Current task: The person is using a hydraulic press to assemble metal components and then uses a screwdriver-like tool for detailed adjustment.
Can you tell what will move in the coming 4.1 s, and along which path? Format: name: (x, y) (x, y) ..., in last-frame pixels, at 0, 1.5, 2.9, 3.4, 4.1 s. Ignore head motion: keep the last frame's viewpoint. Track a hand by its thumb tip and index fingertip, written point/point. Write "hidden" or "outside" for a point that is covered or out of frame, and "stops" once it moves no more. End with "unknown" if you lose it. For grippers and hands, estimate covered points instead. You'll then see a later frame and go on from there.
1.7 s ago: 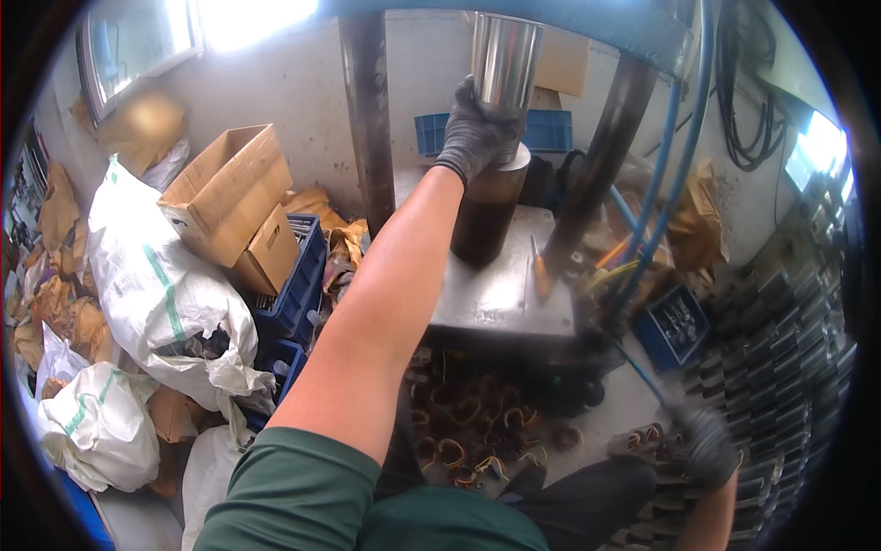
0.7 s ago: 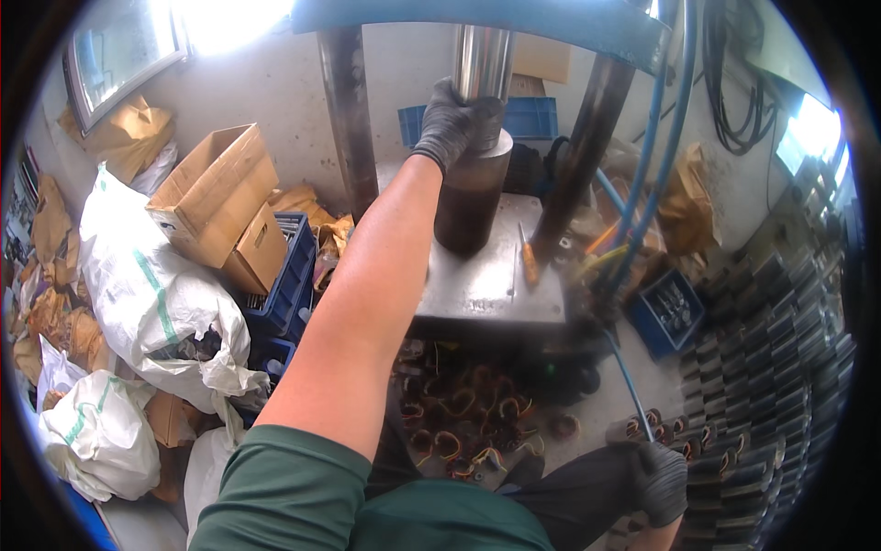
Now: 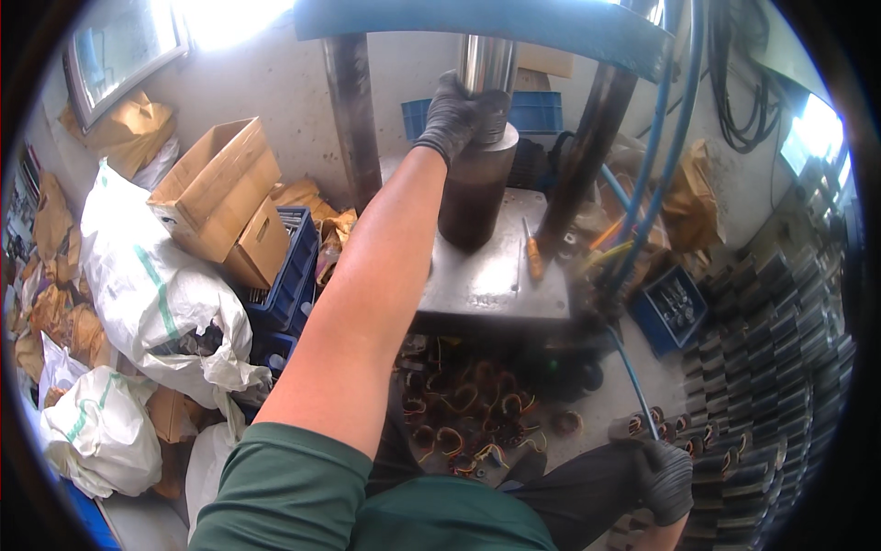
shiny steel motor sleeve: (487, 69) (488, 84) (502, 83) (479, 240) (480, 249)
blue press lever with metal knob: (635, 382) (641, 376) (684, 316) (648, 357) hidden
dull gray metal spacer tube: (489, 128) (489, 128) hidden (516, 295) (519, 242)
left hand: (517, 101)/(476, 80) (509, 109)/(473, 97) (520, 107)/(474, 79) (511, 264)/(489, 229) (461, 219)/(433, 207)
right hand: (640, 455)/(644, 457) (656, 452)/(650, 435) (742, 260)/(741, 247) (633, 374)/(649, 335) (507, 283)/(520, 231)

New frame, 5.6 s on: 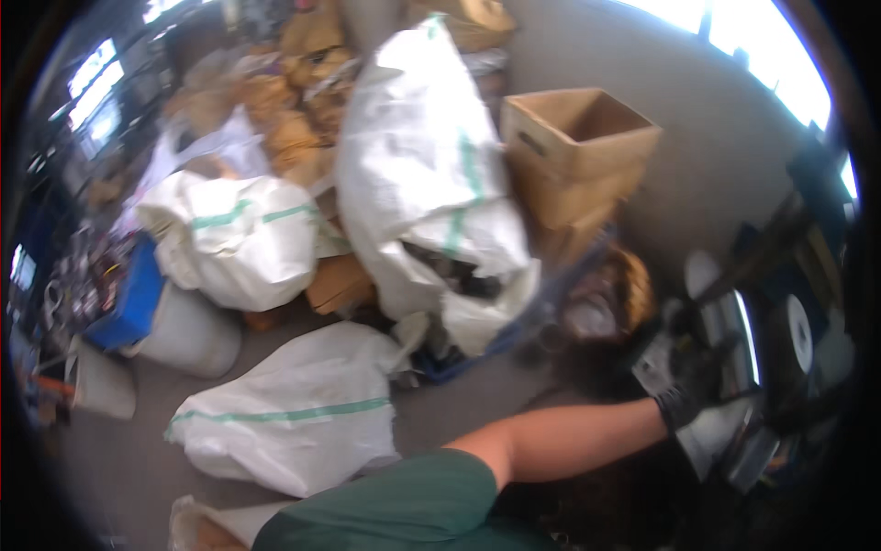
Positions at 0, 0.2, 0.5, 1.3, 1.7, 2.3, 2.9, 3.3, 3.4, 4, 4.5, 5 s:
shiny steel motor sleeve: (730, 351) (726, 357) (733, 390) outside hidden hidden hidden hidden hidden hidden hidden hidden
dull gray metal spacer tube: (756, 456) (811, 431) (820, 346) (813, 334) stops
wound stator with colored wires: (693, 361) (693, 361) (693, 361) (693, 361) (693, 361) (693, 361) (693, 361) (693, 361) (691, 352) (699, 432) (703, 507) (696, 507)
left hand: (735, 338)/(734, 339) (732, 364)/(732, 353) (745, 390)/(739, 361) outside (621, 528)/(645, 538) (597, 506)/(609, 506) (604, 497)/(621, 493) (689, 395)/(703, 367) (687, 375)/(696, 342) (676, 434)/(690, 422) (684, 496)/(697, 480) (677, 501)/(691, 483)
right hand: (724, 460)/(738, 448) (783, 451)/(788, 423) (799, 349)/(823, 344) outside unknown

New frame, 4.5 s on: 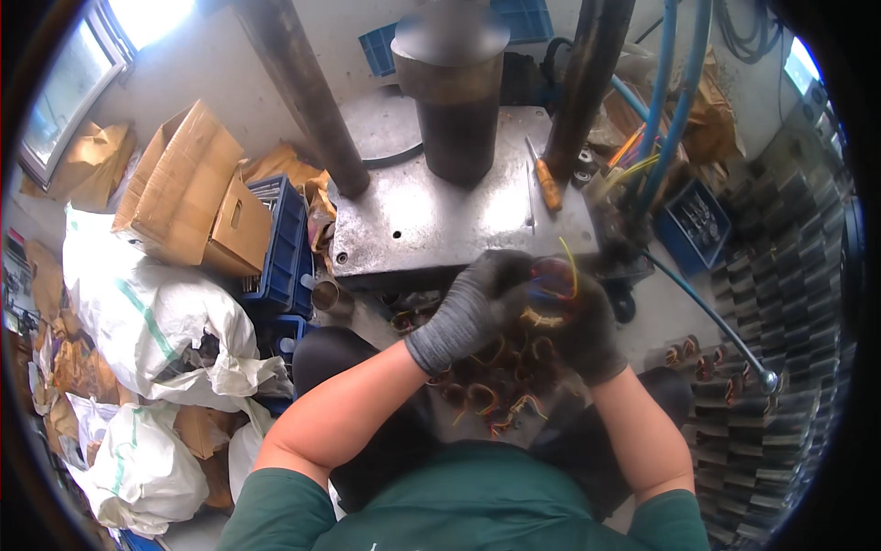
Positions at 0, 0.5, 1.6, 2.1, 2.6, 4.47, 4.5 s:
wound stator with colored wires: (546, 292) (541, 300) (551, 293) (531, 282) (474, 248) stops
left hand: (532, 291)/(530, 262) (540, 296)/(537, 266) (552, 302)/(545, 257) (558, 323)/(542, 235) (505, 290)/(450, 199) (506, 293)/(460, 205) (507, 294)/(462, 205)
right hand: (543, 306)/(538, 270) (543, 325)/(535, 267) (553, 319)/(557, 278) (562, 276)/(541, 250) (538, 253)/(543, 215) (580, 213)/(586, 193) (576, 214)/(580, 195)

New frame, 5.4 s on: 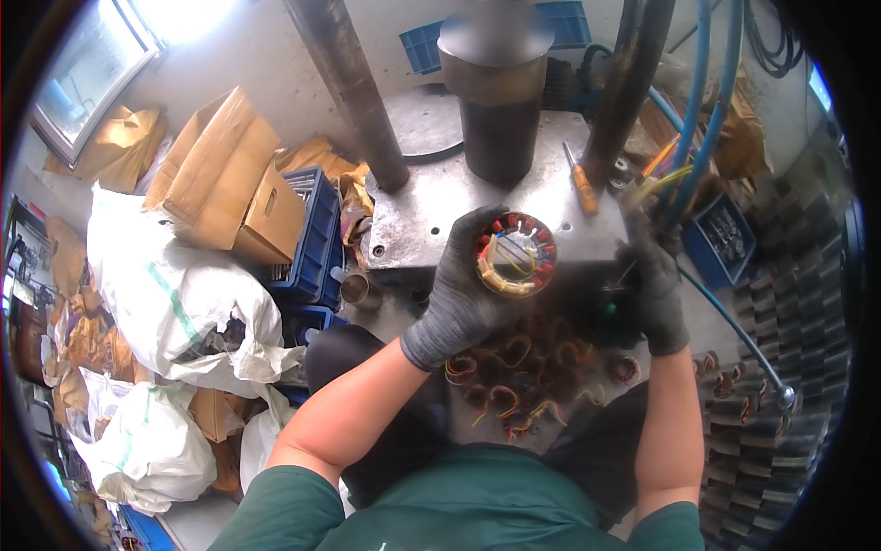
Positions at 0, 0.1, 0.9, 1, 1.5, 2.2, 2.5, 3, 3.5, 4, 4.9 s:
wound stator with colored wires: (515, 255) (517, 255) (544, 285) (543, 285) (542, 286) (545, 299) (547, 303) (546, 310) (552, 312) (535, 285) (517, 239)
thin metal rod tool: (626, 273) (636, 275) (613, 302) (612, 302) (616, 302) (620, 329) (638, 334) (631, 332) (629, 353) (662, 309) (615, 308)
left hand: (538, 310)/(499, 210) (538, 309)/(500, 208) (561, 325)/(544, 244) (555, 340)/(543, 237) (557, 333)/(537, 240) (542, 336)/(544, 249) (541, 342)/(551, 258) (539, 343)/(556, 270) (542, 331)/(563, 274) (542, 328)/(527, 234) (468, 220)/(533, 222)
right hand: (636, 246)/(618, 258) (659, 249)/(638, 254) (620, 314)/(603, 296) (617, 314)/(601, 295) (632, 312)/(611, 295) (602, 333)/(610, 318) (615, 330)/(623, 320) (604, 330)/(613, 315) (606, 347)/(614, 338) (667, 316)/(659, 306) (619, 323)/(615, 308)

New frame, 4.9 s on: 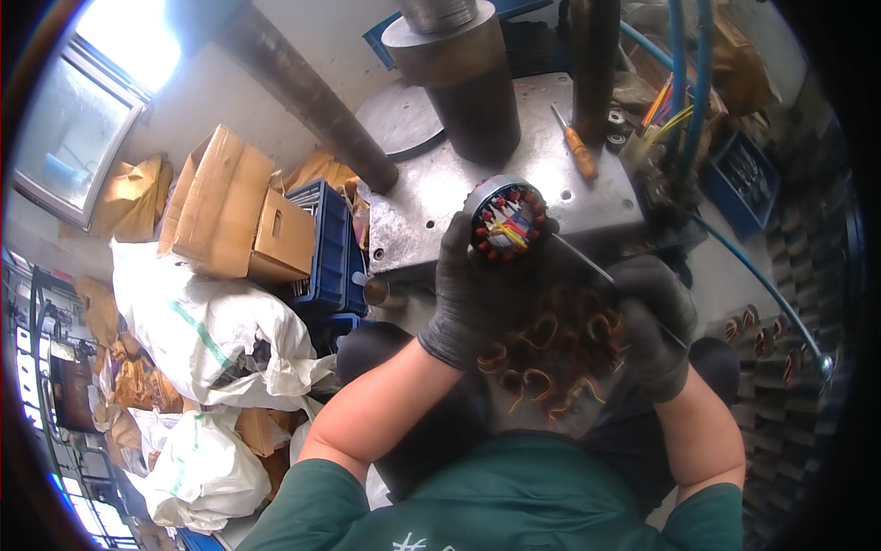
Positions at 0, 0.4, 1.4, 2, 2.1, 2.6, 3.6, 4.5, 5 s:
wound stator with colored wires: (507, 220) (503, 223) (478, 218) (444, 193) (444, 182) outside outside outside outside
thin metal rod tool: (617, 285) (601, 279) (609, 287) (570, 206) (555, 182) (546, 184) (556, 183) stops
left hand: (447, 211)/(524, 199) (439, 209)/(536, 206) (427, 209)/(517, 194) (394, 199)/(484, 173) (399, 193)/(468, 162) outside outside outside (335, 337)/(330, 318)
right hand: (626, 301)/(618, 284) (608, 288)/(596, 277) (623, 306)/(616, 288) (576, 226)/(574, 212) (560, 217)/(559, 201) (553, 227)/(553, 212) (544, 244)/(541, 223) (563, 251)/(562, 238) (671, 271)/(659, 241)

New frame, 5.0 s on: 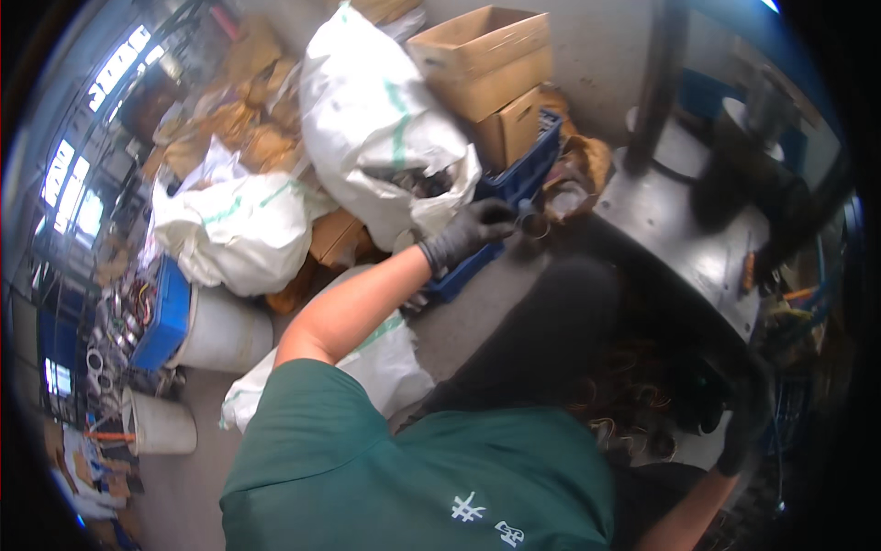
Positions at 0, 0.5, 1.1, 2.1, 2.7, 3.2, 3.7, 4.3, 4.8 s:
blue press lever with metal knob: (778, 455) (778, 455) (778, 455) (812, 397) (815, 393) (816, 394) (816, 392) (818, 397) (809, 418)
shiny steel motor sleeve: (533, 227) (533, 227) (529, 249) (685, 124) (697, 33) (709, 29) (718, 25) (753, 44) (759, 54)
left hand: (513, 228)/(514, 212) (492, 329)/(485, 314) (529, 264)/(522, 260) (649, 103)/(661, 99) (704, 17)/(679, 16) (719, 15)/(684, 5) (734, 12)/outside (776, 53)/(743, 21) (777, 71)/(744, 35)

